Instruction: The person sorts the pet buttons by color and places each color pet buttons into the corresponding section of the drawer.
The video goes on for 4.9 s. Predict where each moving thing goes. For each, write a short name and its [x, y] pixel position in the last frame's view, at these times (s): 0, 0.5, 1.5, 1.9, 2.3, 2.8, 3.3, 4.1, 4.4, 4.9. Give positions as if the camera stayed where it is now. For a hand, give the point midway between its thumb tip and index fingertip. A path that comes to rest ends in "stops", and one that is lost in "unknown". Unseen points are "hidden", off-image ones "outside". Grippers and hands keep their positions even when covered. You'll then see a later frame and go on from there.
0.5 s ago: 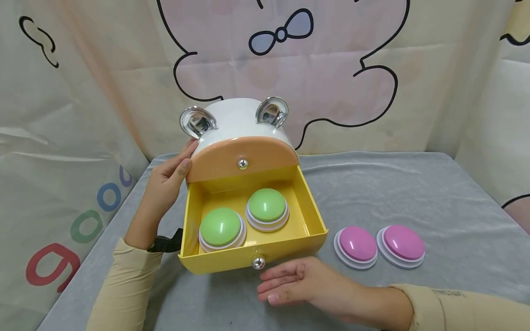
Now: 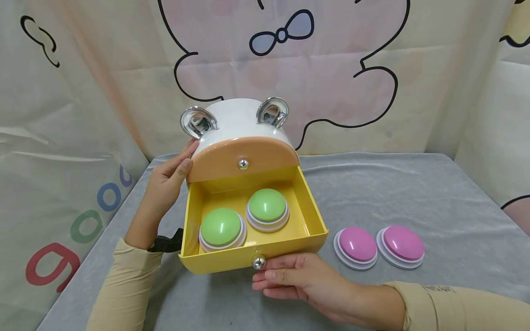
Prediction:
yellow drawer: [251, 227] [252, 227] [250, 226] [250, 224] [250, 221] [249, 215] [246, 209] [245, 203] [245, 200] [244, 198]
right hand: [266, 277] [263, 271] [259, 265] [259, 261] [257, 254] [253, 240] [251, 229] [251, 216] [251, 213] [250, 208]

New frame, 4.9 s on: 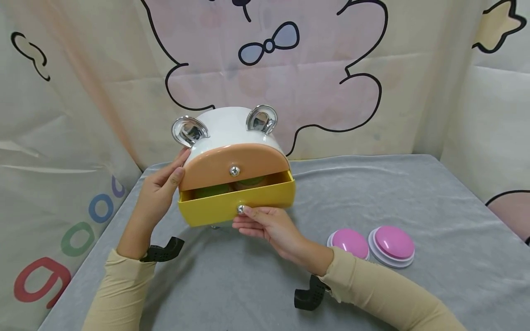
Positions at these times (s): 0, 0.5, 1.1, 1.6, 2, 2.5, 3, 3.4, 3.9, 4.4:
gray-green drawer: hidden [228, 219] [228, 219] [228, 219] [228, 219] [228, 219] [236, 214] [237, 214] [237, 214] [242, 220]
left hand: [189, 158] [189, 159] [189, 159] [189, 159] [189, 159] [196, 167] stops
right hand: [243, 213] [242, 207] [241, 204] [241, 202] [242, 210] [247, 222] [248, 221] [249, 220] [249, 220] [250, 231]

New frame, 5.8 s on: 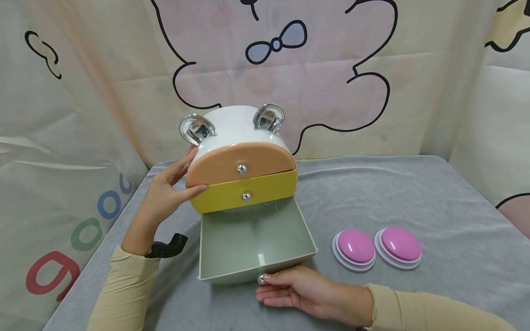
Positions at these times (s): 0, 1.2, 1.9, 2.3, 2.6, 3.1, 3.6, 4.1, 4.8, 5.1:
pink pet button: [354, 250] [354, 250] [354, 249] [356, 250] [356, 251] [356, 251] [356, 250] [354, 244] [354, 242] [354, 238]
right hand: [264, 285] [357, 231] [357, 245] [360, 249] [360, 251] [360, 252] [360, 251] [359, 243] [360, 241] [360, 237]

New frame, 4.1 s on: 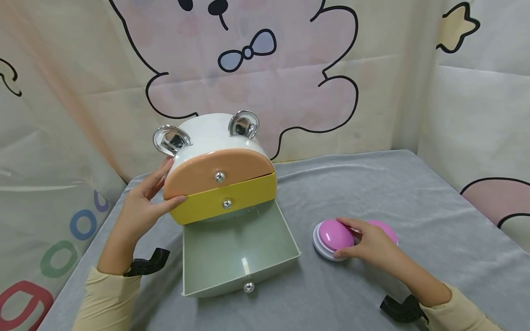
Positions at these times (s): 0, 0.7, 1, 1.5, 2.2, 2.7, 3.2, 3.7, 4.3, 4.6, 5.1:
pink pet button: [334, 239] [334, 237] [333, 233] [319, 228] [274, 232] [247, 241] [235, 247] [229, 253] [232, 258] [232, 259] [237, 258]
right hand: [339, 238] [339, 236] [339, 231] [326, 225] [281, 229] [252, 239] [240, 245] [233, 250] [234, 257] [234, 259] [240, 253]

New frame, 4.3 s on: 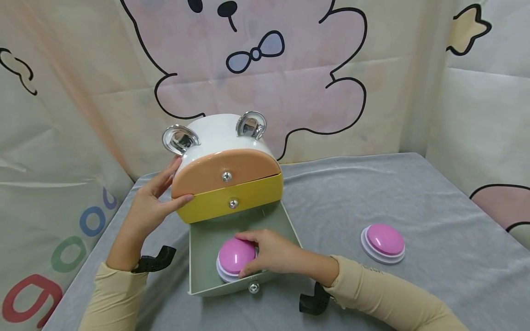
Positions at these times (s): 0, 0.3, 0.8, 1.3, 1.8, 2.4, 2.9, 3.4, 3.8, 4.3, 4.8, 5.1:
pink pet button: [237, 258] [237, 260] [243, 259] [248, 259] stops
pink pet button: [383, 243] [383, 243] [383, 243] [383, 243] [383, 243] [383, 243] [383, 243] [379, 238] [378, 237] [377, 236] [342, 223] [318, 214]
right hand: [239, 258] [239, 260] [245, 253] [292, 234] [345, 220] [381, 222] [390, 230] [390, 238] [391, 240] [390, 237] [354, 222] [330, 213]

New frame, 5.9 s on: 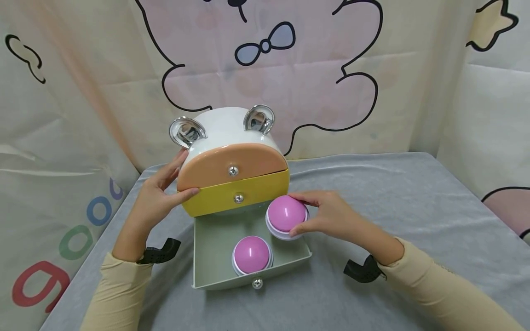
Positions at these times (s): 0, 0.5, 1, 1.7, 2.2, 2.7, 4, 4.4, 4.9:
gray-green drawer: [248, 246] [248, 246] [248, 246] [248, 246] [248, 246] [248, 246] [247, 243] [245, 239] [243, 234]
pink pet button: [287, 217] [279, 220] [274, 221] [269, 222] [266, 220] [263, 214] stops
right hand: [292, 214] [283, 218] [277, 222] [270, 224] [269, 239] [267, 305] [255, 285] [251, 273] [247, 261]

